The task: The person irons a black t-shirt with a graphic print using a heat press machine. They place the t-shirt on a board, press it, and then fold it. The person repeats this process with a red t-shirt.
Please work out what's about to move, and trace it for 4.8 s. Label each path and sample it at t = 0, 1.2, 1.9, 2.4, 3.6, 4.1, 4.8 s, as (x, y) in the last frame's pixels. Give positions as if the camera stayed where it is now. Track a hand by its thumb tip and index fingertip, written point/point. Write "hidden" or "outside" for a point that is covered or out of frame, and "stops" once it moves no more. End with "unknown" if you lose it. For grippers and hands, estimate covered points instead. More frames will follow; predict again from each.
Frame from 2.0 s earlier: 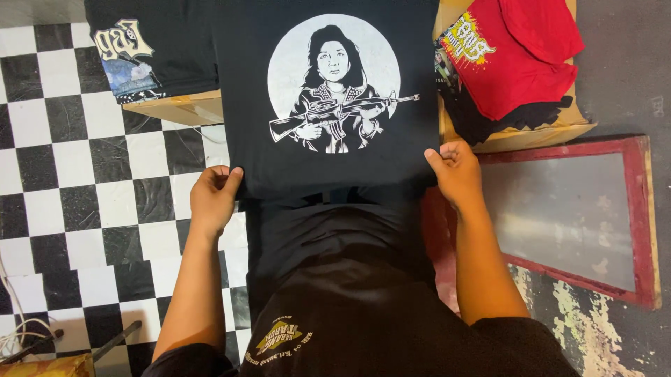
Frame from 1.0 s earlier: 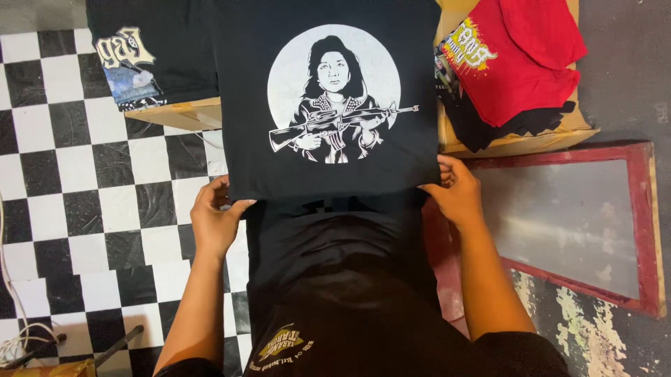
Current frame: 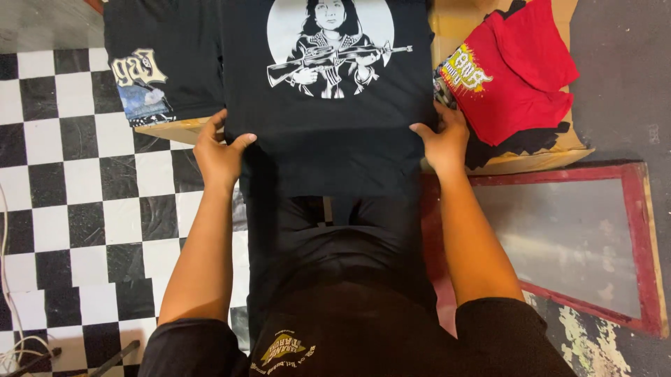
black t-shirt with white woman-and-rifle print: (329, 61) (328, 59) (325, 54) (323, 56) (308, 20) stops
left hand: (256, 139)/(226, 113) (260, 132)/(231, 118) (255, 134)/(229, 119) (259, 135)/(230, 118) (292, 145)/(285, 108) (310, 134)/(309, 102) (307, 133)/(299, 81)
right hand: (412, 126)/(435, 105) (411, 114)/(430, 92) (408, 116)/(427, 91) (407, 121)/(426, 99) (354, 137)/(360, 100) (328, 135)/(333, 104) (323, 135)/(321, 89)

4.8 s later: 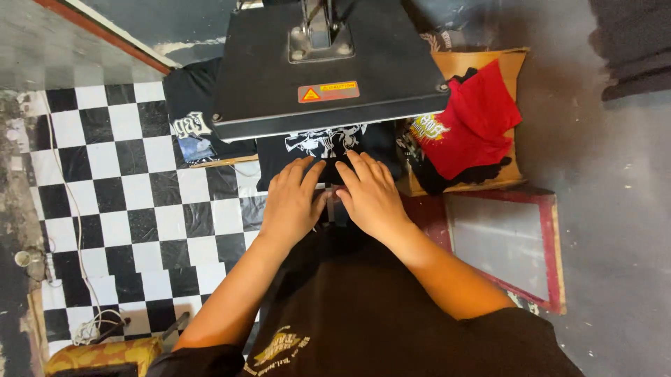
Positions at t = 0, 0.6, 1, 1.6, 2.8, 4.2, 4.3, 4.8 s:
black heat press lid with padded lever handle: (325, 58) (325, 58) (325, 58) (320, 131) (310, 118) (325, 107) stops
left hand: (329, 194)/(324, 161) (316, 195)/(304, 141) (262, 114)/outside unknown
right hand: (340, 194)/(338, 163) (325, 192)/(319, 138) (288, 108)/outside (302, 40)/outside (334, 218)/(314, 196) (339, 191)/(337, 178) stops

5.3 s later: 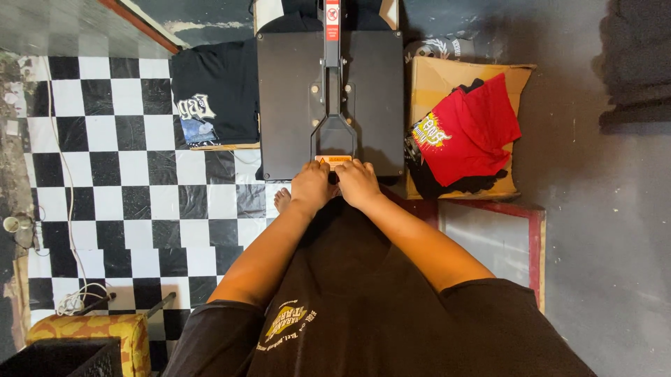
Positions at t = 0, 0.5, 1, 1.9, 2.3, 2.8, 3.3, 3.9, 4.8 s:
left hand: (325, 184)/(325, 170) (332, 190)/(324, 171) (334, 191)/(324, 171) (333, 191)/(324, 176) (334, 195)/(327, 178) (330, 194)/(331, 174) (331, 193)/(329, 175) (329, 200)/(327, 183) (315, 114)/(309, 79)
right hand: (342, 184)/(340, 174) (341, 185)/(339, 173) (341, 187)/(339, 174) (341, 187)/(339, 176) (341, 188)/(340, 176) (341, 192)/(341, 178) (340, 193)/(340, 178) (340, 200)/(340, 184) (331, 113)/(337, 81)

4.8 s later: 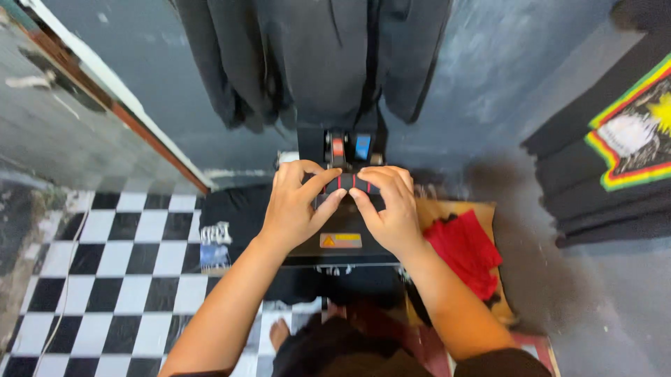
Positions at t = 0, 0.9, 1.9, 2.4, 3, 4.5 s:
black t-shirt with white woman-and-rifle print: (335, 276) (335, 276) (335, 276) (335, 276) (335, 276) (350, 300)
black heat press lid with padded lever handle: (338, 209) (335, 198) (347, 192) (347, 192) (347, 192) hidden
left hand: (341, 193)/(340, 173) (339, 144)/(319, 128) (332, 216)/(314, 190) (335, 290)/(322, 276) (301, 313)/(294, 298) (306, 322)/(297, 305)
right hand: (351, 191)/(356, 173) (350, 138)/(354, 126) (361, 214)/(373, 198) (352, 285)/(360, 273) (379, 313)/(383, 297) (390, 326)/(404, 310)

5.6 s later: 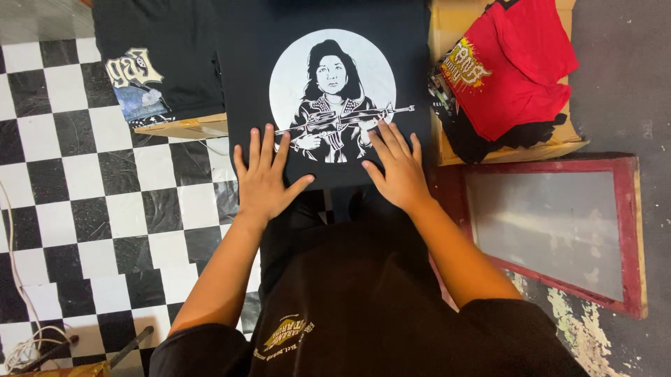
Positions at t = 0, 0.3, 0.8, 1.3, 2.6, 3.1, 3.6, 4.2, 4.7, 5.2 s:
black t-shirt with white woman-and-rifle print: (331, 110) (331, 110) (331, 110) (336, 107) (317, 95) (302, 27) (301, 4) hidden hidden hidden
left hand: (312, 180)/(288, 134) (323, 160)/(323, 131) (321, 165)/(316, 135) (254, 169)/(237, 161) (257, 186)/(228, 163) (255, 136)/(226, 111) (258, 137)/(229, 112) (312, 136)/(294, 100) (307, 147)/(295, 108) (298, 148)/(291, 114)
right hand: (363, 163)/(369, 133) (327, 176)/(326, 156) (342, 171)/(342, 150) (426, 152)/(436, 145) (410, 176)/(424, 154) (403, 122)/(419, 100) (404, 125)/(419, 104) (319, 137)/(321, 100) (327, 139)/(329, 105) (334, 143)/(328, 115)

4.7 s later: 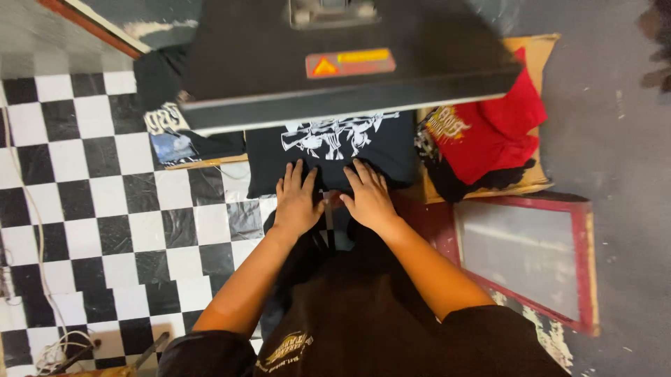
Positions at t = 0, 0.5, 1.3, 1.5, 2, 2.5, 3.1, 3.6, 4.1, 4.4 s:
black heat press lid with padded lever handle: (341, 37) (341, 37) (341, 37) (341, 37) (315, 108) (316, 104) (327, 131) (334, 125) stops
left hand: (325, 204)/(315, 170) (327, 228)/(322, 199) (312, 192)/(296, 108) unknown
right hand: (343, 197)/(345, 168) (355, 221)/(350, 197) (348, 156)/(339, 82) unknown

